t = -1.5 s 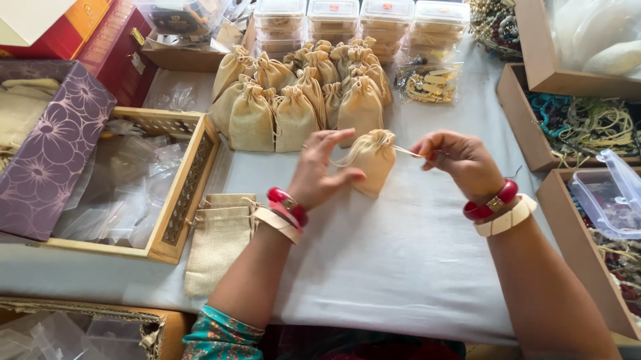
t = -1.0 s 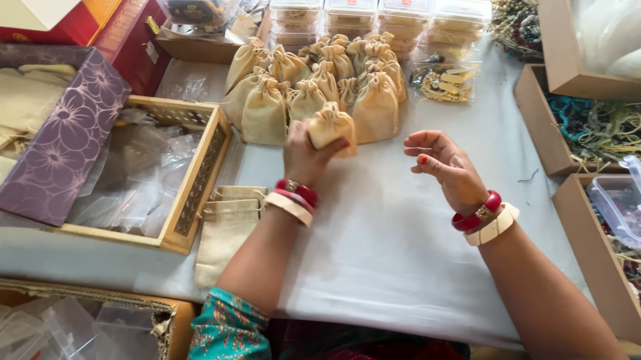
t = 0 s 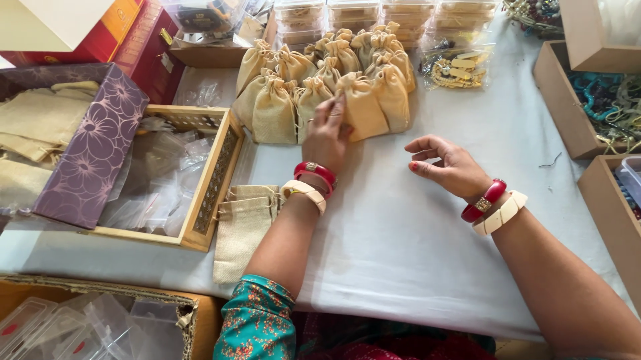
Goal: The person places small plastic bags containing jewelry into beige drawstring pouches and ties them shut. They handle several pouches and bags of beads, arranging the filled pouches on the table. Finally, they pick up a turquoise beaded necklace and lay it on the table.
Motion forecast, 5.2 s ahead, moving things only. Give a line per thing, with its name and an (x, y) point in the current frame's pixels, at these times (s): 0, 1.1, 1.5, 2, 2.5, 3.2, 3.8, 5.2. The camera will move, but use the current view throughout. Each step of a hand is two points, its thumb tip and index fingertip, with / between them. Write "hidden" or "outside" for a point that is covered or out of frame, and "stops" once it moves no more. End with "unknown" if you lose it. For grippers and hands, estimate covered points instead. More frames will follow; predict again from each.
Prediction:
beige drawstring pouch: (240, 238) (237, 243) (305, 176) (359, 171) (360, 160) stops
clear plastic bag of cream and gold beads: (456, 69) (456, 69) (456, 69) (456, 69) (467, 66) (403, 152) (421, 151) (412, 157)
left hand: (347, 125)/(340, 92) (445, 250)/(446, 246) (403, 176)/(406, 163) (395, 148)/(397, 132) (398, 155)/(401, 143) (396, 133)/(420, 145) (410, 154)/(416, 145) (401, 158)/(399, 155)
right hand: (411, 165)/(407, 150) (267, 213)/(262, 195) (341, 178)/(347, 173) (468, 76)/(472, 73) (495, 71)/(505, 68) (419, 179)/(410, 183) (417, 158)/(416, 139) (414, 167)/(416, 160)

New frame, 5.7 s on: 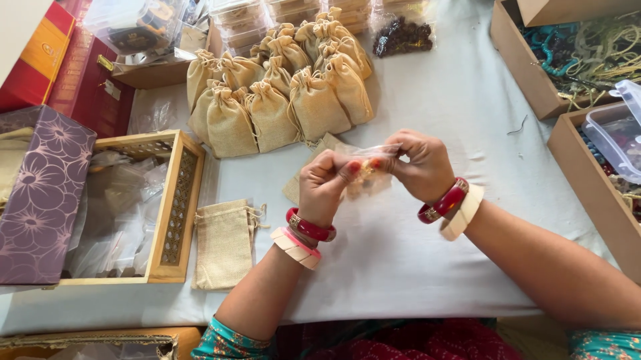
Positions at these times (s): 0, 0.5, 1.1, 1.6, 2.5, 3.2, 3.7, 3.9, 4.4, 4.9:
clear plastic bag of cream and gold beads: (366, 172) (367, 172) (374, 179) (376, 172) (367, 157) (365, 152) (373, 156) (371, 155) (377, 170) (373, 168)
left hand: (356, 167)/(357, 166) (354, 158)/(354, 161) (355, 164)/(355, 160) (363, 174)/(360, 146) (360, 165)/(346, 144) (344, 150)/(351, 144) (359, 160)/(353, 142) (357, 161)/(356, 146) (367, 176)/(361, 164) (363, 171)/(357, 165)
right hand: (375, 161)/(379, 155) (378, 158)/(379, 155) (386, 163)/(377, 153) (393, 149)/(384, 147) (389, 164)/(375, 125) (389, 173)/(381, 140) (389, 162)/(375, 145) (383, 166)/(373, 135) (390, 179)/(379, 164) (377, 177)/(376, 164)

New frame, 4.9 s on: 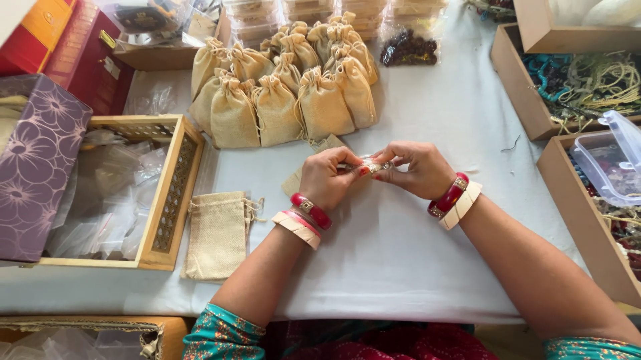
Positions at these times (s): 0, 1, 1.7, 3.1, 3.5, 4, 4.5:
beige drawstring pouch: (316, 173) (346, 191) (357, 211) (341, 203) (342, 203) (335, 193) (332, 153)
clear plastic bag of cream and gold beads: (373, 166) (390, 145) (400, 195) (400, 189) (401, 191) (396, 198) (390, 185)
left hand: (362, 169)/(357, 163) (353, 164)/(355, 164) (375, 201)/(365, 188) (375, 195)/(370, 173) (373, 180)/(366, 181) (363, 171)/(361, 173) (378, 176)/(374, 171)
right hand: (377, 175)/(376, 163) (405, 127)/(396, 134) (403, 174)/(391, 178) (407, 188)/(402, 178) (407, 192)/(399, 180) (385, 194)/(384, 190) (383, 170)/(377, 148)

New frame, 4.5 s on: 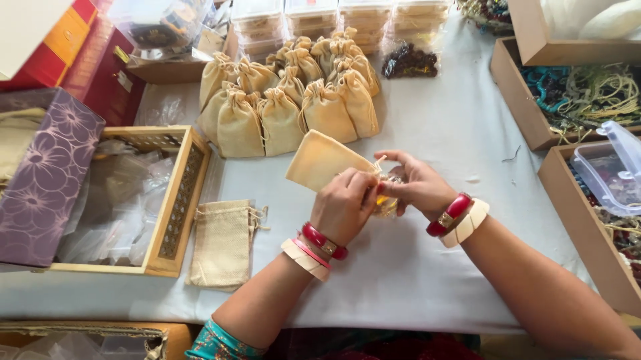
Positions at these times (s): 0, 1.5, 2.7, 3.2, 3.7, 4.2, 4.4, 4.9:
beige drawstring pouch: (330, 166) (374, 210) (365, 218) (369, 225) (393, 221) (371, 225) (362, 237) (369, 229)
clear plastic bag of cream and gold beads: (388, 196) (381, 184) (368, 192) hidden hidden hidden hidden hidden
left hand: (375, 187)/(371, 183) (392, 213)/(397, 195) (388, 218)/(385, 157) (393, 220)/(392, 158) (392, 207)/(404, 187) (366, 177)/(391, 190) (360, 184)/(388, 199) (368, 179)/(393, 186)
right hand: (381, 181)/(375, 161) (403, 189)/(411, 184) (384, 230)/(384, 184) (391, 216)/(368, 199) (396, 198)/(396, 175) (382, 220)/(377, 179) (387, 234)/(371, 189) (391, 256)/(371, 175)

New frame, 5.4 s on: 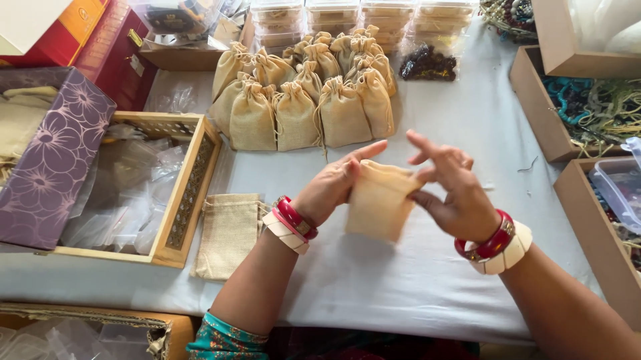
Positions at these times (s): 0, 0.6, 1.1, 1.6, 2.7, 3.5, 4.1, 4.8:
beige drawstring pouch: (382, 201) (378, 190) (375, 167) (385, 173) (312, 127) (338, 137) (368, 171) (304, 146)
left hand: (354, 160)/(381, 147) (355, 160)/(368, 160) (328, 144)/(335, 143) (382, 194)/(379, 151) (324, 149)/(316, 142) (347, 149)/(320, 141) (369, 158)/(368, 144) (301, 122)/(295, 111)
right hand: (409, 198)/(414, 134) (409, 181)/(399, 172) (435, 158)/(426, 158) (431, 147)/(422, 149) (407, 169)/(400, 166) (403, 174)/(397, 160) (388, 190)/(376, 179) (394, 164)/(379, 164)

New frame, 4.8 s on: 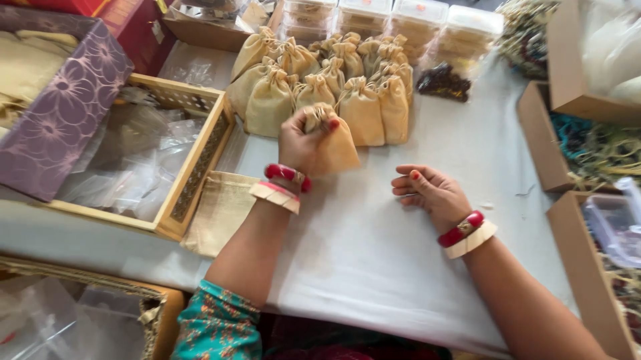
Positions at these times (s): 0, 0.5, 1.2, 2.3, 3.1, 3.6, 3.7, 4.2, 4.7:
beige drawstring pouch: (332, 142) (312, 120) (322, 130) stops
beige drawstring pouch: (220, 212) (220, 212) (220, 212) (217, 221) (376, 222) stops
clear plastic bag of dark brown beads: (444, 82) (444, 82) (444, 82) (444, 82) (444, 82) (444, 82) (447, 90) (442, 130) (355, 212)
left hand: (333, 118)/(328, 108) (317, 141)/(291, 95) (341, 140)/(333, 120) (375, 166)/(371, 163) (351, 147)/(345, 149) (372, 166)/(366, 167) (374, 166)/(368, 167) (372, 171)/(366, 171) (396, 198)/(402, 193)
right hand: (416, 173)/(400, 171) (396, 186)/(384, 180) (390, 192)/(399, 160) (233, 198)/(238, 182) (419, 176)/(416, 170) (476, 82)/(492, 85) (479, 84)/(483, 88) (505, 113)/(506, 116) (401, 193)/(406, 179)

